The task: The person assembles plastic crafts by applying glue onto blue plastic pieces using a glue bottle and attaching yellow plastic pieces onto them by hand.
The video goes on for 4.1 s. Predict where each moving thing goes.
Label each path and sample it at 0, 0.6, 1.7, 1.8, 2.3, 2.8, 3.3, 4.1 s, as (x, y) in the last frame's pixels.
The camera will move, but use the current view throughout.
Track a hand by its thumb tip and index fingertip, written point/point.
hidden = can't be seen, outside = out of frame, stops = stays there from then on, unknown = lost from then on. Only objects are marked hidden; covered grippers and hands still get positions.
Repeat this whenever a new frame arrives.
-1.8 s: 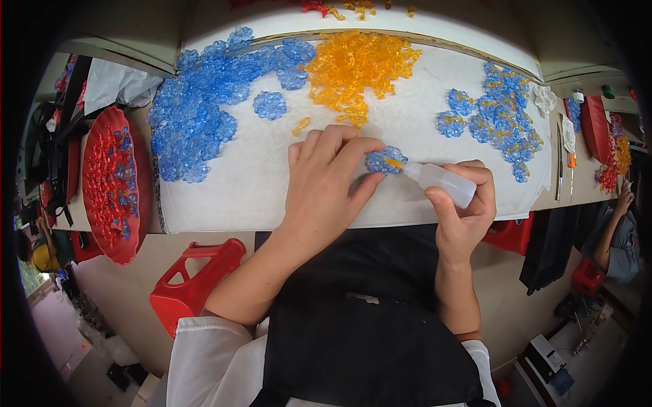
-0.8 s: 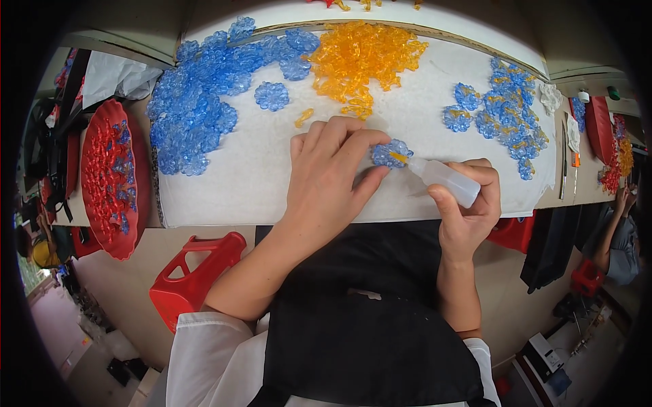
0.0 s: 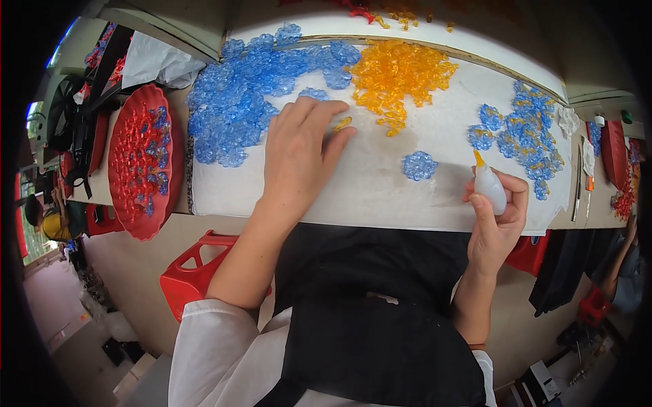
translucent glue bottle with yellow nozzle: (489, 187) (466, 216) (453, 153) (453, 153) (446, 158) (438, 150) stops
small yellow plastic piece: (342, 124) (425, 203) (417, 158) (417, 158) (416, 158) hidden hidden hidden
left hand: (341, 132)/(337, 116) (413, 210)/(418, 196) (401, 180)/(403, 154) stops
right hand: (473, 194)/(494, 180) (427, 212)/(435, 200) (424, 160)/(432, 157) (424, 161)/(432, 157) (423, 162)/(434, 155) (426, 159)/(434, 145) stops

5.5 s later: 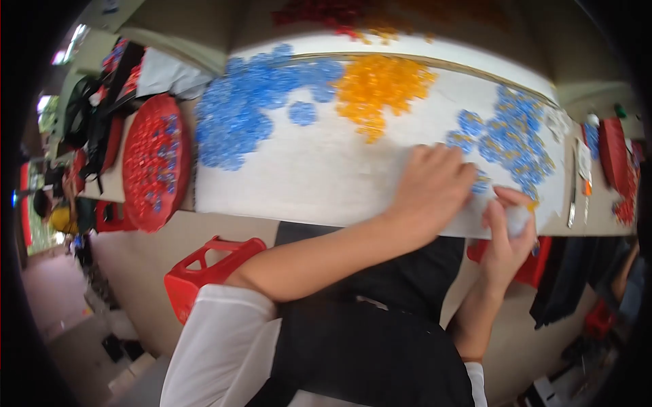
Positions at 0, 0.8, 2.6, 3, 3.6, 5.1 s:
translucent glue bottle with yellow nozzle: (517, 218) (467, 205) (447, 198) (445, 199) (469, 194) (431, 166)
blue plastic flower: (478, 181) (493, 174) stops
blue plastic flower: (302, 113) (393, 174) hidden hidden (396, 174) (396, 174)
small yellow plastic piece: hidden hidden (375, 140) (375, 140) (375, 140) (396, 171)
left hand: (459, 197)/(466, 174) (381, 190)/(384, 163) unknown
right hand: (486, 200)/(495, 189) (459, 217)/(468, 181) (424, 205)/(454, 188) (422, 206)/(450, 189) (454, 205)/(478, 187) (407, 172)/(412, 165)

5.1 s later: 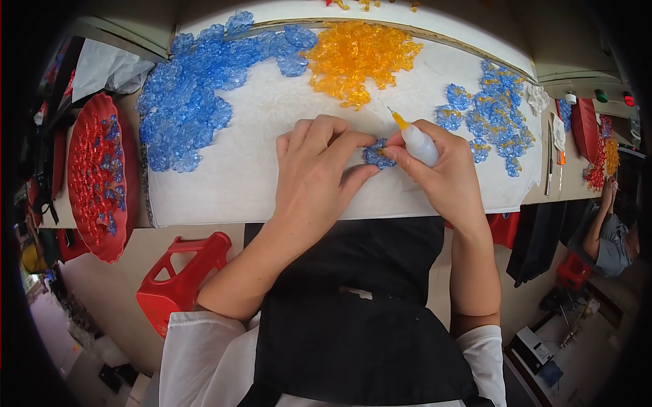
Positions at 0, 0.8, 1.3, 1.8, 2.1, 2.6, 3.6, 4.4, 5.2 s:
translucent glue bottle with yellow nozzle: (419, 143) (408, 141) (403, 144) (394, 138) (443, 143) (518, 210) (490, 206) (460, 176) (440, 177)
blue plastic flower: (380, 155) (379, 155) (378, 155) (376, 153) (387, 150) (458, 97) (457, 87) stops
left hand: (366, 172)/(367, 145) (368, 170)/(366, 145) (369, 168)/(364, 144) (366, 163)/(363, 141) (372, 165)/(372, 142) (445, 107)/(448, 83) (268, 50)/(261, 41) (356, 167)/(357, 139) (367, 171)/(368, 142)
right hand: (392, 151)/(397, 143) (392, 149)/(398, 139) (393, 155)/(398, 139) (382, 142)/(392, 129) (417, 146)/(431, 127) (494, 194)/(505, 181) (461, 196)/(470, 181) (452, 187)/(459, 153) (416, 186)/(446, 164)

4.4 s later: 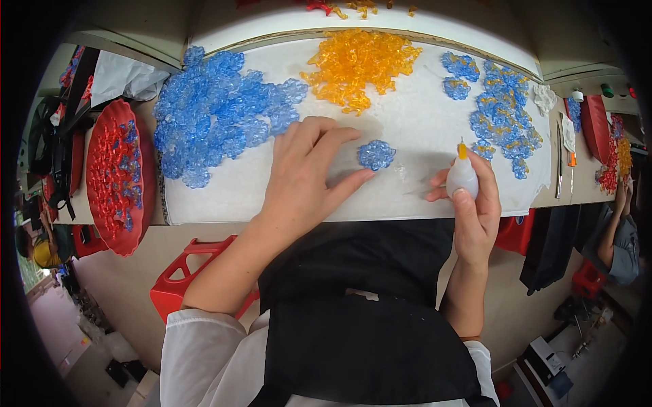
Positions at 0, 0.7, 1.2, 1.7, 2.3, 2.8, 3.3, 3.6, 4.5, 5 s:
translucent glue bottle with yellow nozzle: (463, 178) (441, 178) (439, 177) (438, 178) (468, 160) (482, 157) (444, 188) (434, 150) (403, 141) (400, 139)
small yellow plastic piece: hidden hidden hidden hidden hidden hidden (404, 186) (394, 156) (379, 154) hidden
right hand: (454, 189)/(461, 155) (417, 188)/(447, 165) (411, 188)/(441, 167) (410, 188)/(441, 168) (452, 169)/(473, 159) (451, 153)/(452, 140) (408, 188)/(413, 179) (405, 157)/(409, 151) (385, 152)/(394, 140) (384, 150)/(394, 137)

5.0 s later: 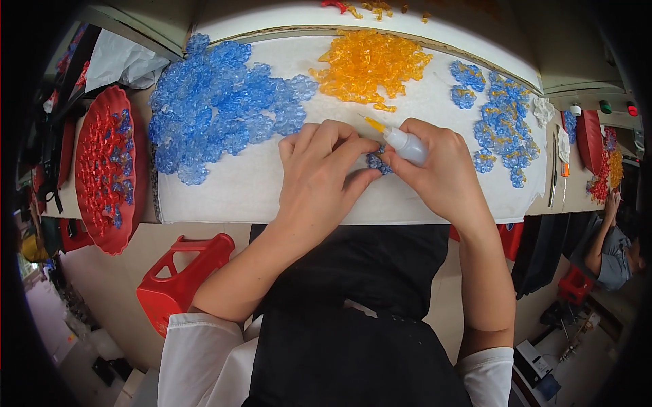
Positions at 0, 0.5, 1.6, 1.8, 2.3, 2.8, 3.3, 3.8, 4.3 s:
translucent glue bottle with yellow nozzle: (405, 144) (401, 143) (483, 182) (471, 197) (470, 192) (466, 186) (445, 193) (436, 196) (434, 195)
blue plastic flower: (381, 160) (380, 161) (455, 121) (465, 125) stops
blue plastic flower: hidden hidden hidden hidden (298, 130) (376, 178) (377, 173) (378, 172) hidden
blue plastic flower: hidden hidden hidden hidden (274, 135) (298, 127) stops
left hand: (370, 177)/(370, 151) (371, 174)/(368, 150) (431, 144)/(435, 111) (343, 94)/(337, 58) (313, 127)/(302, 111) (367, 174)/(368, 152) (371, 187)/(363, 165) (371, 187)/(364, 165) unknown
right hand: (389, 154)/(400, 142) (388, 152)/(396, 141) (440, 167)/(448, 152) (441, 186)/(450, 170) (442, 190)/(459, 169) (457, 193)/(466, 165) (425, 204)/(451, 182) (411, 207)/(440, 184) (409, 207)/(438, 184)

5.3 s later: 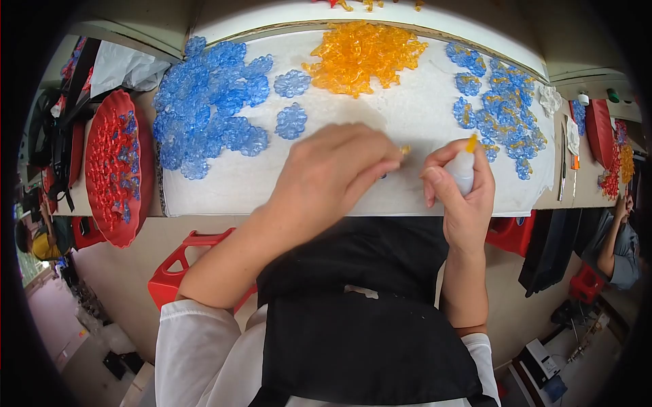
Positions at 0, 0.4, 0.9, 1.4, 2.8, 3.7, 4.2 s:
translucent glue bottle with yellow nozzle: (461, 171) (429, 193) (406, 150) (401, 149) (405, 154) (488, 182) (484, 177)
blue plastic flower: (291, 121) (291, 121) (291, 121) (291, 121) (291, 121) (306, 124) (372, 151)
small yellow plastic piece: (403, 151) (383, 201) (374, 161) (374, 160) hidden hidden hidden
left hand: (379, 163)/(386, 153) (373, 213)/(382, 197) (359, 182)/(357, 154) (360, 182)/(358, 156) (363, 174)/(361, 149) (313, 137)/(306, 116) (370, 157)/(369, 133)
right hand: (428, 172)/(443, 157) (389, 204)/(394, 195) (383, 160)/(391, 155) (379, 157)/(390, 148) (385, 155)/(394, 138) (465, 168)/(469, 152) (457, 169)/(463, 149)

